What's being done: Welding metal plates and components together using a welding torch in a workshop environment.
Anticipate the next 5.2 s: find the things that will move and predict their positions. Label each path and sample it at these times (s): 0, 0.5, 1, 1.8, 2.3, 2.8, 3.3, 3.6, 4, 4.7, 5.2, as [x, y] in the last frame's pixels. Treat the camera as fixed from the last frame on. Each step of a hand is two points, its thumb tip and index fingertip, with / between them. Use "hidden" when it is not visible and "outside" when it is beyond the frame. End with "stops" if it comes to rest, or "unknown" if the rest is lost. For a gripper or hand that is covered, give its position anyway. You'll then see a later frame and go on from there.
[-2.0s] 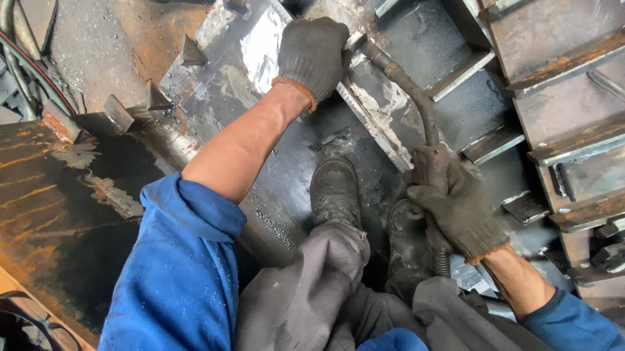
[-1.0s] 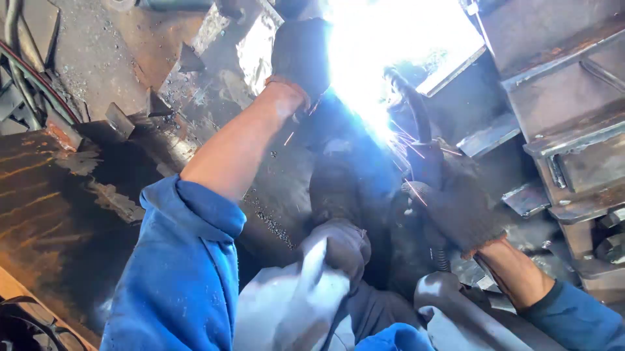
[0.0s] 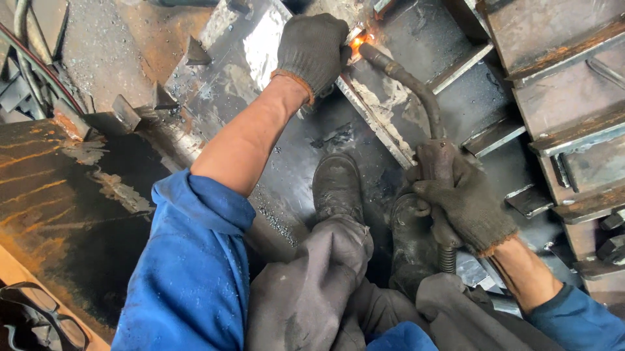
welding torch: [438, 151] [421, 158] [418, 160] [439, 156] [433, 156] [450, 154] [474, 157] [487, 148] [498, 138] [493, 126] [479, 125]
left hand: [347, 49]/[338, 41] [352, 47]/[341, 41] [363, 69]/[362, 28] [321, 44]/[315, 9] [322, 43]/[317, 13] [324, 49]/[318, 16] [328, 55]/[326, 29] [331, 65]/[326, 37] [329, 79]/[320, 45] [297, 132]/[290, 99] [297, 132]/[289, 104]
right hand: [419, 186]/[419, 160] [407, 195]/[405, 164] [404, 196]/[408, 172] [421, 191]/[421, 170] [417, 193]/[420, 170] [429, 190]/[429, 164] [446, 197]/[445, 178] [458, 190]/[458, 162] [470, 182]/[465, 162] [475, 165]/[456, 148] [459, 161]/[445, 144]

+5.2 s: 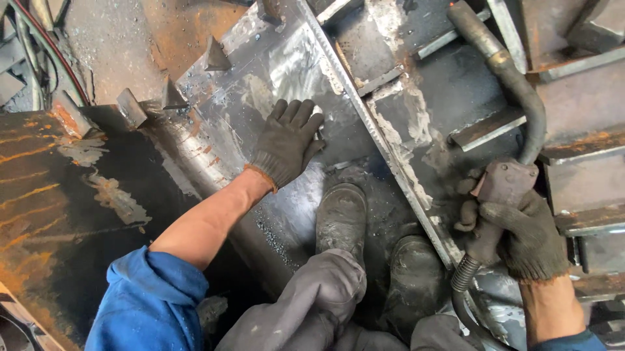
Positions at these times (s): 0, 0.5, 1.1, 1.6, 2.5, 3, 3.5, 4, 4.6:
welding torch: [512, 175] [512, 171] [506, 168] [504, 172] [505, 171] [503, 170] [506, 169] [508, 167] [503, 166]
left hand: [323, 144]/[319, 114] [323, 144]/[317, 121] [362, 181]/[371, 155] [378, 194]/[413, 164] [385, 189]/[413, 167] [387, 187]/[413, 169] [384, 180]/[395, 175] [404, 187]/[401, 184] [401, 179]/[402, 173]
right hand: [486, 208]/[472, 185] [484, 203]/[473, 179] [482, 200]/[470, 177] [479, 200]/[468, 178] [482, 199]/[470, 181] [486, 192]/[471, 178] [498, 197]/[476, 173] [492, 190]/[476, 176] [489, 193]/[473, 173]

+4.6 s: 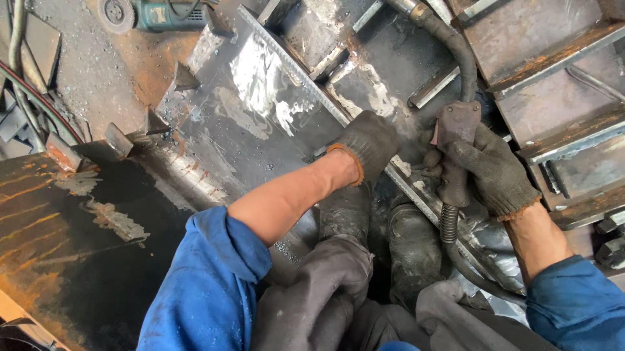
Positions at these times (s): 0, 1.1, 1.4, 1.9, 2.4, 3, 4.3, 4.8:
left hand: [376, 155]/[376, 150] [383, 151]/[387, 146] [385, 151]/[389, 147] [382, 150]/[386, 145] [370, 155]/[371, 145] [371, 154]/[372, 147] [358, 122]/[360, 102] [353, 121]/[360, 102]
right hand: [452, 145]/[436, 132] [451, 141]/[440, 127] [466, 129]/[442, 129] [463, 132]/[443, 130] [460, 132]/[443, 131] [462, 133]/[442, 131] [456, 135]/[439, 131] [457, 138]/[440, 127]

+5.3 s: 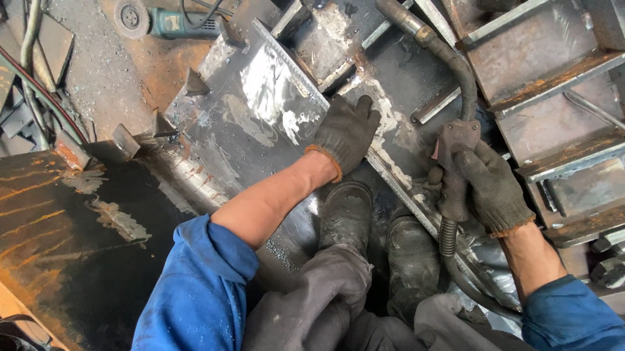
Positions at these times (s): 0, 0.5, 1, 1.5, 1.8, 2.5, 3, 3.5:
welding torch: [460, 136] [457, 134] [440, 140] [433, 133] [419, 136] [422, 131] [423, 134] [381, 146]
small square steel plate: [587, 189] [587, 189] [587, 189] [587, 189] [587, 189] [526, 186] [476, 183] [426, 188]
left hand: [359, 132]/[366, 115] [363, 133]/[379, 119] [372, 169]/[385, 158] [402, 188]/[407, 159] [416, 168]/[412, 148] [429, 165]/[403, 166] [410, 204]/[411, 173] [397, 220]/[384, 188]
right hand: [459, 154]/[442, 147] [439, 174]/[435, 158] [429, 173]/[437, 146] [422, 168]/[440, 136] [425, 190]/[438, 153] [517, 181]/[584, 163] [541, 191]/[479, 156] [472, 203]/[425, 181]

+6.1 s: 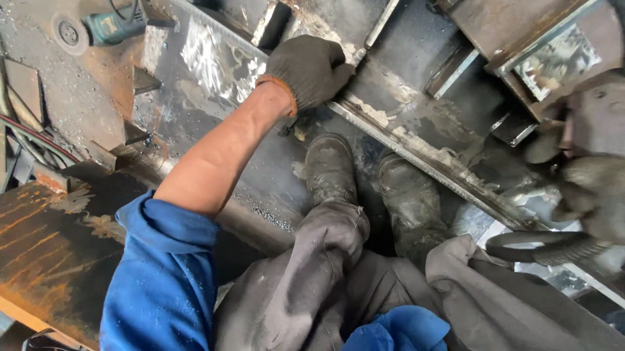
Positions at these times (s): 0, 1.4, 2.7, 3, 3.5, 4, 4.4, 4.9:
welding torch: hidden [543, 99] [485, 158] [486, 151] [481, 151] [474, 149] [473, 144] [474, 139]
small square steel plate: [355, 59] [312, 37] [330, 58] stops
left hand: [350, 69]/[331, 72] [289, 48]/[307, 45] [334, 80]/[317, 81] [335, 78]/[317, 76] [330, 79]/[317, 78] [338, 79]/[322, 80] [333, 78]/[318, 82] [327, 75]/[320, 76]

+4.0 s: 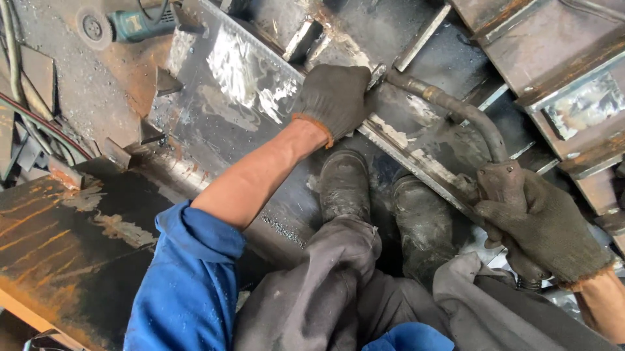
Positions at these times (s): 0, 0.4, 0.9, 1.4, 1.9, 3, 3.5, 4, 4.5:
welding torch: [502, 176] [502, 171] [502, 167] [504, 169] [501, 170] [492, 161] [503, 163] [493, 168] [479, 175]
small square steel plate: [375, 77] [375, 73] [375, 73] [368, 84] [382, 74] hidden [381, 64] [378, 66] [375, 67]
left hand: [378, 94]/[360, 93] [372, 93]/[355, 95] [366, 89]/[358, 89] [324, 30]/[319, 29] [385, 91]/[364, 84] [368, 77]/[362, 75] [378, 75]/[369, 69] [378, 78]/[364, 75] [379, 78]/[363, 76]
right hand: [481, 211]/[491, 187] [482, 205]/[484, 183] [486, 198]/[489, 186] [483, 198]/[489, 186] [482, 202]/[485, 181] [474, 189]/[477, 178] [482, 193]/[482, 176] [475, 197]/[479, 173] [461, 204]/[465, 184]

